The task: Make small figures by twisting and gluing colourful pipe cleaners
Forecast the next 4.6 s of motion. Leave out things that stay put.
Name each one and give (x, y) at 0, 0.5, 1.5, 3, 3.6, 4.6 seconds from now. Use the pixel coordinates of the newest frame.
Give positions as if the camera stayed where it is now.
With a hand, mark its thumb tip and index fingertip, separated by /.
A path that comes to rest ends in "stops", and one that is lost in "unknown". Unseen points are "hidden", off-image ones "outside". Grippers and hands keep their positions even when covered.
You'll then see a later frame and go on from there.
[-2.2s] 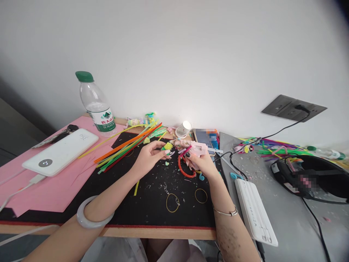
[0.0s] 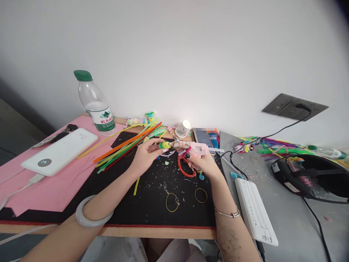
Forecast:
pink hot glue gun: (196, 149) (196, 149) (197, 149) (229, 148) (227, 152) (227, 152)
green and yellow pipe cleaner figure head: (165, 146) (165, 146) (165, 146) (164, 149) (171, 156) (182, 148)
left hand: (167, 150)/(165, 142) (167, 150)/(165, 143) (166, 150)/(164, 143) (164, 146)/(164, 140) (171, 158)/(167, 142) (156, 148)/(156, 146)
right hand: (186, 155)/(189, 157) (187, 155)/(191, 158) (187, 154)/(193, 161) (225, 150)/(226, 150) (173, 161)/(169, 148) (184, 147)/(185, 145)

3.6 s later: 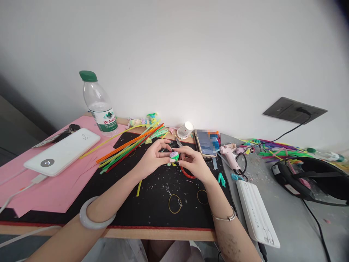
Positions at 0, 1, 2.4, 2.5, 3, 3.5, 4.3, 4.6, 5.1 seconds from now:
green and yellow pipe cleaner figure head: (174, 157) (185, 149) (181, 151) (181, 151) (180, 152) stops
magenta and blue pipe cleaner figure body: hidden (158, 157) (173, 159) (173, 159) (172, 160) (171, 161) (169, 157) stops
left hand: (174, 159)/(171, 143) (159, 149)/(158, 148) (175, 161)/(173, 160) (175, 161)/(173, 160) (175, 162)/(173, 161) (174, 162)/(172, 161) (174, 161)/(169, 158) (173, 163)/(170, 155) (172, 164)/(171, 154)
right hand: (176, 163)/(173, 149) (187, 148)/(188, 147) (183, 151)/(182, 144) (182, 151)/(182, 144) (181, 152)/(181, 146) (179, 154)/(179, 148) (179, 154)/(178, 144) stops

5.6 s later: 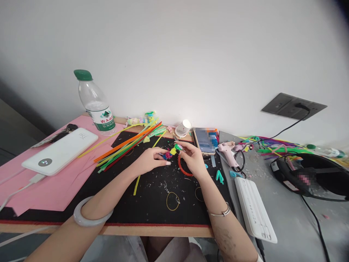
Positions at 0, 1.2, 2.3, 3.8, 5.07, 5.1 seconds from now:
green and yellow pipe cleaner figure head: (176, 149) (175, 151) (176, 150) (170, 142) (172, 139) (171, 139)
left hand: (171, 163)/(170, 153) (171, 161)/(168, 161) (171, 161)/(169, 161) (170, 156)/(167, 145) (166, 149)/(165, 139) (167, 150)/(166, 141)
right hand: (178, 152)/(175, 143) (176, 154)/(177, 147) (176, 153)/(179, 148) (169, 155)/(168, 153) (172, 151)/(168, 148) (172, 152)/(168, 148)

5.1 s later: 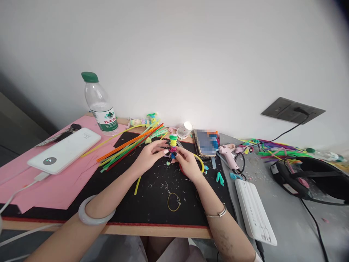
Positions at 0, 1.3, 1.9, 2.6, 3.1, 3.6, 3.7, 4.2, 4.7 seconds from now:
green and yellow pipe cleaner figure head: (173, 140) (158, 131) (158, 131) (154, 128) (154, 128) (163, 132) stops
magenta and blue pipe cleaner figure body: (173, 153) (157, 142) (159, 143) (156, 141) (157, 140) (164, 146) stops
yellow pipe cleaner: (139, 180) (139, 180) (150, 163) (167, 157) (180, 159) (193, 170) (192, 167) (201, 169) (210, 170)
left hand: (169, 151)/(168, 142) (161, 143)/(160, 140) (162, 143)/(161, 141) (159, 141)/(158, 138) (158, 140)/(159, 138) (164, 145)/(166, 142) (165, 146)/(167, 143) (164, 145)/(165, 142) (166, 147)/(164, 143)
right hand: (174, 153)/(170, 149) (188, 148)/(184, 147) (162, 163)/(156, 161) (170, 156)/(166, 153) (176, 154)/(175, 154) (171, 155)/(170, 149) (174, 154)/(170, 149) (175, 152)/(176, 152) (185, 146)/(180, 145)

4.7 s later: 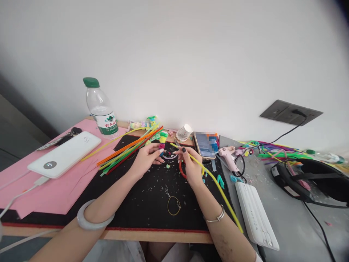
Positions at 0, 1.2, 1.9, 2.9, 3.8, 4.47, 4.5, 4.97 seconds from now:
pink hot glue gun: (228, 156) (228, 156) (228, 156) (228, 156) (228, 156) (229, 152) (229, 152) (226, 146)
green and yellow pipe cleaner figure head: (163, 137) (168, 143) (168, 143) (153, 131) (150, 129) (157, 132) (157, 132) (160, 136)
magenta and blue pipe cleaner figure body: (162, 148) (165, 155) (166, 157) (154, 143) (151, 142) (156, 145) (156, 145) (159, 149)
yellow pipe cleaner: (209, 172) (215, 168) (208, 158) (195, 150) (183, 152) stops
left hand: (166, 150)/(163, 146) (167, 150)/(165, 153) (166, 152)/(163, 154) (156, 142)/(154, 140) (154, 140)/(151, 139) (159, 144)/(156, 142) (159, 144)/(157, 142) (161, 147)/(160, 145)
right hand: (184, 149)/(179, 148) (181, 151)/(178, 151) (181, 150)/(182, 155) (177, 157)/(182, 163) (200, 148)/(200, 140) (224, 160)/(234, 156) (223, 160)/(234, 156) (222, 154)/(230, 150)

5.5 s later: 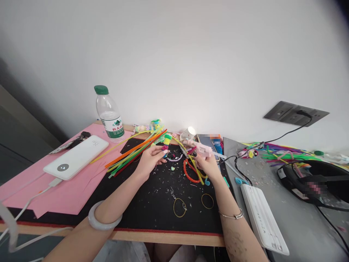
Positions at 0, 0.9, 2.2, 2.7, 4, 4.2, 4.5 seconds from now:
pink hot glue gun: (201, 149) (193, 153) (195, 153) (195, 153) (195, 152) (197, 151) (200, 149)
green and yellow pipe cleaner figure head: (167, 138) (171, 140) (175, 141) (176, 141) (174, 138) (173, 138) (172, 136)
right hand: (193, 154)/(193, 152) (187, 158)/(189, 160) (189, 156)/(191, 159) (188, 157)/(189, 158) (189, 156)/(189, 156) unknown

